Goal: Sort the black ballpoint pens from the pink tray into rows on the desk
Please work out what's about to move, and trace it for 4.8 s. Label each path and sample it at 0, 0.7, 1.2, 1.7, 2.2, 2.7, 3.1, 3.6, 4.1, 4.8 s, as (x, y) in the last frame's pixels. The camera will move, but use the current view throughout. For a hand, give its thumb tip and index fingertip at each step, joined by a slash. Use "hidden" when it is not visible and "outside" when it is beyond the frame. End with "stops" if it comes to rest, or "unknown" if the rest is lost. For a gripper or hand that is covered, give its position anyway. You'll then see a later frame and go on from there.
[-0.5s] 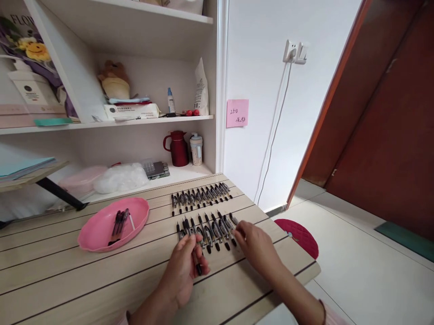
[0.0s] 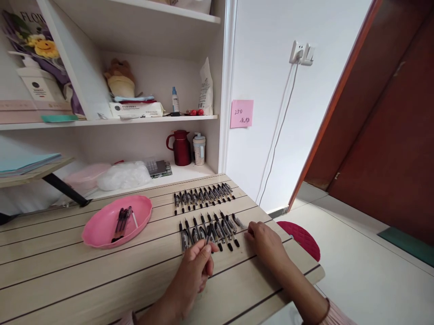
black ballpoint pen: (206, 248) (219, 248) (219, 249) (220, 248) (221, 249) (223, 247) (221, 248) stops
left hand: (213, 246)/(217, 251) (221, 257)/(225, 263) (221, 258)/(225, 265) (221, 257)/(226, 262) (222, 258)/(227, 265) (223, 259)/(227, 264) (221, 259)/(226, 263) stops
right hand: (249, 233)/(250, 237) (237, 219)/(234, 223) (229, 226)/(228, 233) (230, 229)/(228, 228) (230, 234)/(230, 233) (229, 234)/(226, 230) (229, 234)/(228, 233) (229, 234)/(226, 232) stops

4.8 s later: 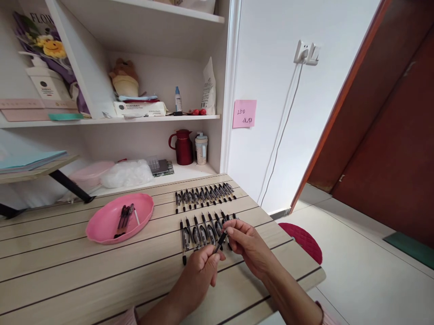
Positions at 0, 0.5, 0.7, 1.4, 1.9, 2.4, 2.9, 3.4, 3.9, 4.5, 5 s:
black ballpoint pen: (218, 246) (216, 246) (216, 246) (215, 244) (215, 241) (214, 239) (161, 203) (125, 218) (132, 215) stops
black ballpoint pen: hidden (229, 230) (229, 230) (229, 230) (229, 230) (229, 230) (229, 230) (229, 230) (232, 232) (200, 251) (202, 237)
clear pen cap with black clip: hidden (237, 220) (237, 220) (233, 210) (221, 225) (221, 225) (167, 193) hidden hidden hidden hidden
left hand: (219, 255)/(225, 260) (219, 254)/(224, 260) (219, 254)/(224, 259) (217, 252)/(223, 259) (216, 251)/(222, 259) (217, 249)/(220, 257) (160, 219)/(161, 222) (137, 211)/(130, 219) (214, 250)/(216, 251) (201, 232)/(204, 239) (206, 238)/(209, 246)
right hand: (228, 230)/(225, 230) (237, 214)/(235, 216) (242, 214)/(242, 215) (235, 209)/(234, 203) (220, 229)/(220, 225) (217, 230)/(217, 224) (245, 232)/(243, 231) (252, 237)/(251, 244) (241, 239)/(243, 245) (239, 227)/(240, 232) (245, 235)/(242, 235)

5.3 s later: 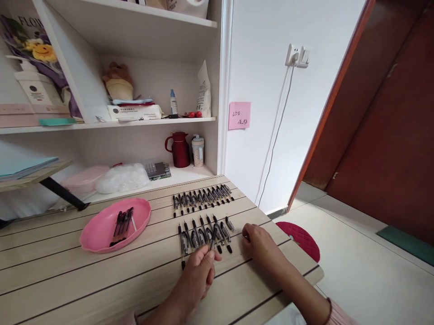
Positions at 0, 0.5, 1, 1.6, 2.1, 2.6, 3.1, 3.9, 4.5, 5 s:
black ballpoint pen: (211, 246) (218, 249) (219, 248) (221, 249) (223, 249) (222, 248) (222, 248) (221, 247) (217, 245) (216, 245)
clear pen cap with black clip: (230, 225) hidden hidden hidden hidden hidden hidden hidden (229, 224) (234, 207)
left hand: (215, 251)/(218, 260) (220, 258)/(223, 268) (221, 259)/(224, 268) (222, 260)/(225, 270) (225, 261)/(229, 270) (225, 260)/(228, 269) (225, 260)/(227, 271) (222, 259)/(227, 267) (219, 255)/(222, 265) (219, 254)/(222, 265)
right hand: (250, 242)/(245, 240) (233, 222)/(230, 222) (226, 228)/(226, 231) (227, 229)/(230, 238) (231, 230)/(228, 233) (228, 231)/(227, 234) (229, 229)/(228, 233) (229, 228)/(227, 232) (233, 223)/(233, 219) (232, 212)/(231, 211)

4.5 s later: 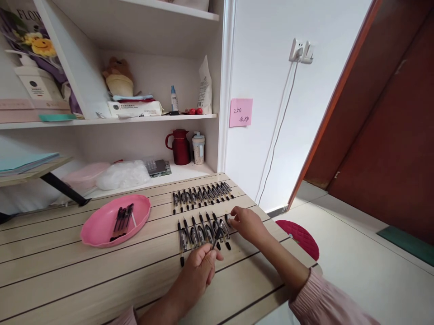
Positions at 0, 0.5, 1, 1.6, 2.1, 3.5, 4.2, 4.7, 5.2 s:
black ballpoint pen: (215, 242) (214, 242) (214, 240) (214, 238) (173, 207) (128, 217) stops
black ballpoint pen: hidden hidden hidden hidden (220, 234) (220, 231) (198, 239) (194, 235) (205, 233)
clear pen cap with black clip: (228, 221) (233, 204) (221, 219) (218, 225) (175, 199) hidden hidden hidden hidden
left hand: (217, 251)/(220, 262) (217, 251)/(220, 261) (217, 251)/(219, 260) (215, 249)/(218, 258) (167, 220)/(169, 224) (194, 236)/(200, 238) (199, 230)/(203, 239) (198, 237)/(203, 245) (205, 242)/(210, 249)
right hand: (232, 220)/(232, 216) (231, 209)/(230, 208) (221, 216)/(221, 216) (215, 224)/(215, 221) (231, 212)/(229, 212) (229, 243)/(232, 248) (229, 243)/(228, 243) (234, 239)/(230, 232) (221, 210)/(220, 210)

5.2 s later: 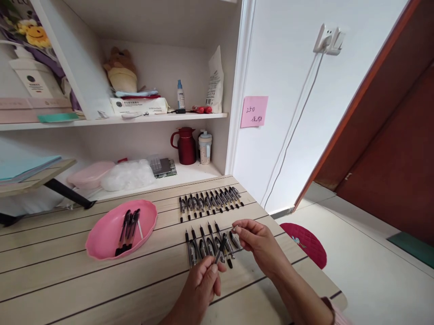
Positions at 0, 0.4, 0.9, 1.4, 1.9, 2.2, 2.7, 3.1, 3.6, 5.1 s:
black ballpoint pen: (218, 254) (218, 252) (216, 254) (218, 254) (218, 255) (219, 255) (218, 255) (215, 253) (217, 253) (142, 212)
clear pen cap with black clip: (234, 239) hidden hidden hidden hidden hidden hidden (235, 236) (233, 224) (147, 203)
left hand: (218, 266)/(224, 272) (218, 265)/(224, 270) (219, 265)/(223, 271) (219, 265)/(224, 271) (218, 266)/(224, 271) (218, 266)/(224, 273) (217, 265)/(223, 271) (216, 263)/(221, 268) (216, 264)/(221, 271) (143, 224)/(144, 231)
right hand: (237, 230)/(234, 228) (228, 229)/(227, 230) (224, 235)/(227, 240) (227, 237)/(225, 236) (227, 239)/(226, 239) (227, 239)/(225, 239) (228, 232)/(228, 235) (240, 241)/(235, 233) (237, 221)/(233, 217) (231, 230)/(226, 228)

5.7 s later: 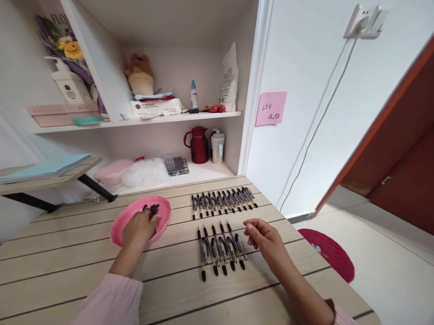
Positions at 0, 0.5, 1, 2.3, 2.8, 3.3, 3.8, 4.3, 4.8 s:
black ballpoint pen: (236, 246) (236, 246) (236, 246) (217, 250) (224, 251) (225, 248) stops
left hand: (159, 215)/(154, 219) (192, 232)/(195, 229) (204, 246)/(208, 244) (221, 253)/(221, 257) (225, 263)/(227, 267) stops
right hand: (247, 225)/(244, 227) (246, 242)/(247, 245) (236, 224)/(240, 230) (252, 258)/(248, 249) (248, 232)/(246, 231) (236, 222)/(235, 222) (234, 227)/(233, 228) (234, 227)/(235, 229) (234, 228)/(239, 232)

